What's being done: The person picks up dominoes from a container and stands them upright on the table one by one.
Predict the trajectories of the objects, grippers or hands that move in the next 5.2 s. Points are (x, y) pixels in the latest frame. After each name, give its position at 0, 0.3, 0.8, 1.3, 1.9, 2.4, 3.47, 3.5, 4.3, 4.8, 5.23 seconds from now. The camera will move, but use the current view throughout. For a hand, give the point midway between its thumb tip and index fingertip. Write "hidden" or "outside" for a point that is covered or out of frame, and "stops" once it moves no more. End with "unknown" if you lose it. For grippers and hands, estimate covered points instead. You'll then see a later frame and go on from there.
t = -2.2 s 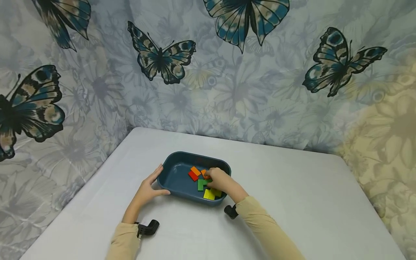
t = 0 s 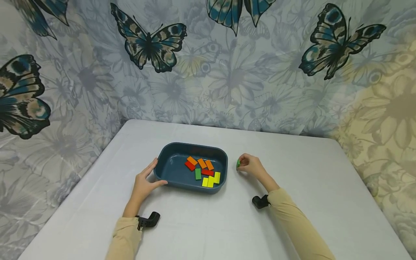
green domino: (198, 174) (198, 174) (198, 174) (198, 174) (198, 172) (195, 172) (208, 158) (210, 159) (243, 156) (247, 163) (245, 165)
right hand: (244, 165) (244, 161) (241, 154) (207, 162) (201, 174) (199, 174) (214, 159) (216, 159) (249, 156) (252, 163) (252, 165)

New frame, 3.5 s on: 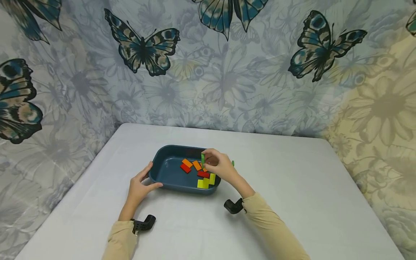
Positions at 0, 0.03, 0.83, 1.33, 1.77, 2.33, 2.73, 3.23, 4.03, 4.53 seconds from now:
green domino: (203, 159) (205, 160) (237, 157) (241, 164) stops
right hand: (209, 160) (211, 160) (243, 156) (246, 164) (246, 165) (246, 166) (246, 160) (219, 163) (209, 180) (210, 182)

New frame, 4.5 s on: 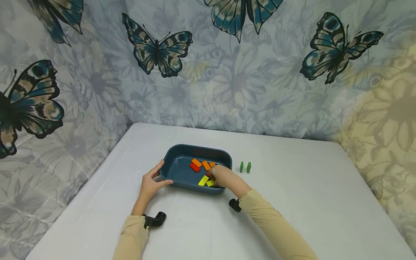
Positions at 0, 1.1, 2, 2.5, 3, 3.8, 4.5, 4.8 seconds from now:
yellow domino: (211, 183) (240, 157) (259, 164) (258, 167) stops
right hand: (218, 182) (246, 159) (265, 165) (264, 169) (262, 168) (263, 169) (262, 157) (226, 164)

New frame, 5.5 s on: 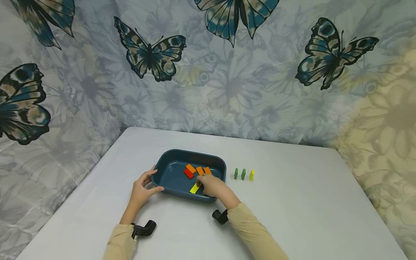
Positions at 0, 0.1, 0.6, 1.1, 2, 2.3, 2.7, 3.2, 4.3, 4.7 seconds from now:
yellow domino: (195, 188) (195, 188) (196, 188) (199, 171) (256, 168) (255, 169) (261, 168) (260, 174) stops
right hand: (205, 192) (204, 191) (201, 190) (205, 173) (260, 168) (260, 168) (266, 168) (265, 174) unknown

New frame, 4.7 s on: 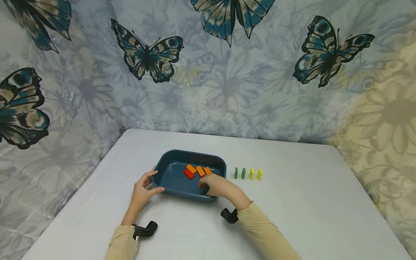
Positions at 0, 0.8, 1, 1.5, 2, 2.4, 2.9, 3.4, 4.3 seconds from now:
yellow domino: hidden hidden hidden hidden hidden (205, 191) (201, 181) (230, 163) (268, 171)
right hand: (209, 193) (215, 186) (215, 184) (210, 189) (208, 188) (209, 190) (205, 182) (234, 164) (274, 170)

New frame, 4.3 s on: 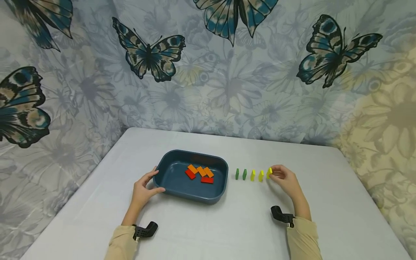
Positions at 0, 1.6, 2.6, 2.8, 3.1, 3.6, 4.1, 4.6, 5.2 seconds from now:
red domino: (207, 181) hidden (203, 184) (199, 178) (209, 176) (234, 180) (237, 189) stops
right hand: (275, 172) (209, 185) (207, 182) (203, 178) (213, 175) (239, 179) (242, 188) (242, 191) (239, 175)

